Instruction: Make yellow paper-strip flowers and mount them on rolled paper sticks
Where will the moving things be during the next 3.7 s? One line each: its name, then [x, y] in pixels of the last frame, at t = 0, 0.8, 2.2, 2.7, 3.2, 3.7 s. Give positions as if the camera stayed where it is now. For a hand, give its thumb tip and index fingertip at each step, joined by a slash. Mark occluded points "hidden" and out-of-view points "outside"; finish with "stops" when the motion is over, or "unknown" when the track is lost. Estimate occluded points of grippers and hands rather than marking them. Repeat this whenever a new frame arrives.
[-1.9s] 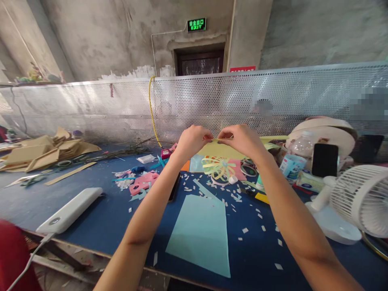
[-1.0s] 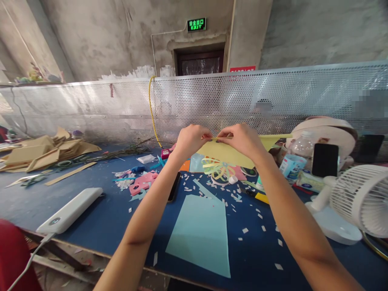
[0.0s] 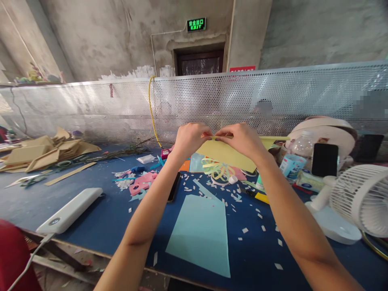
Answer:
yellow paper sheet: [226, 151] [224, 148] [221, 145] stops

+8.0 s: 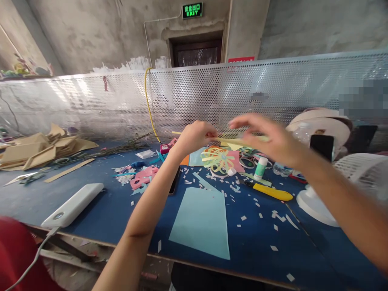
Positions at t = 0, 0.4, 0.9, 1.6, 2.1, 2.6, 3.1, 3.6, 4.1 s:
yellow paper sheet: [223, 141] [237, 173] [233, 179] [230, 176] [228, 179] [228, 180] [231, 180] [231, 181] [233, 193]
left hand: [214, 137]/[216, 140] [223, 154]/[229, 155] [218, 187]/[218, 188] [213, 182]/[214, 186] [212, 182]/[213, 187] [212, 182]/[211, 189] [212, 182]/[212, 188] [213, 187]/[209, 184] [210, 179]/[213, 181]
right hand: [235, 139]/[230, 128] [224, 168]/[219, 170] [223, 172]/[220, 174] [223, 175]/[221, 178] [221, 177]/[219, 181] [221, 179]/[219, 182] [224, 175]/[220, 175] [222, 174]/[220, 174] [220, 184]/[215, 186]

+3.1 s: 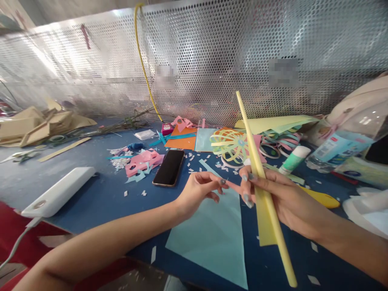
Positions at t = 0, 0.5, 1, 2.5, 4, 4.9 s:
yellow paper sheet: [263, 188] [262, 187] [262, 206] [225, 177] [225, 169] [226, 175]
left hand: [227, 181]/[225, 189] [226, 187]/[221, 181] [224, 176]/[226, 178] [220, 173]/[217, 170] [213, 163]/[212, 163] [218, 170]/[217, 169]
right hand: [249, 176]/[244, 176] [246, 173]/[242, 173] [241, 188]/[232, 190] [237, 178]/[229, 179] [238, 175]/[229, 173] [238, 176]/[242, 177]

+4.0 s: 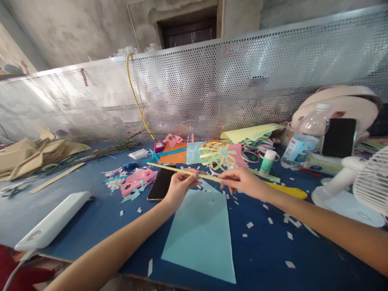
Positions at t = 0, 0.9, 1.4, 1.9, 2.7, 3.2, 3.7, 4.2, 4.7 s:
yellow paper sheet: [209, 177] [210, 182] [231, 193] [203, 188] [241, 156] [221, 161] [215, 164] [225, 162] [226, 162]
right hand: [220, 181]/[215, 181] [219, 182]/[224, 183] [237, 151]/[236, 152] [232, 168]/[226, 164] [240, 96]/[231, 107] [216, 129]/[220, 136] [214, 118]/[220, 129] [214, 111]/[213, 120] [213, 108]/[214, 116]

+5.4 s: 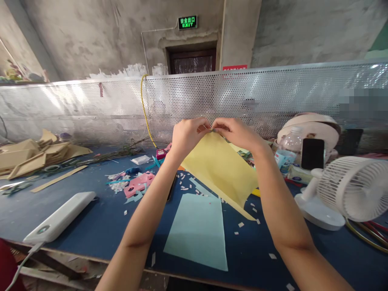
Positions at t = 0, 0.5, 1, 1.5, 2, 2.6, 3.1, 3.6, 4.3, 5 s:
left hand: [209, 129]/[209, 129] [207, 126]/[207, 128] [206, 127]/[206, 131] [206, 128]/[207, 130] [206, 131]/[206, 131] [206, 134]/[208, 133] [204, 134]/[207, 135] [206, 137]/[209, 137] [204, 137]/[208, 138] [204, 138]/[206, 140]
right hand: [215, 130]/[213, 134] [216, 134]/[213, 137] [216, 135]/[218, 141] [215, 135]/[218, 141] [214, 134]/[213, 139] [212, 131]/[214, 138] [212, 134]/[213, 139] [212, 135]/[217, 140] [213, 137]/[214, 141] [212, 139]/[213, 141]

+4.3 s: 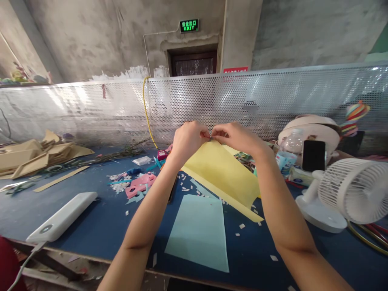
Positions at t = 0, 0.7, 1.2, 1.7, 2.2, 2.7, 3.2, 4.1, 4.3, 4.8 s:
yellow paper sheet: [223, 173] [223, 173] [224, 176] [225, 176] [232, 179] [232, 179] [235, 179] [232, 170] [232, 173] [232, 173]

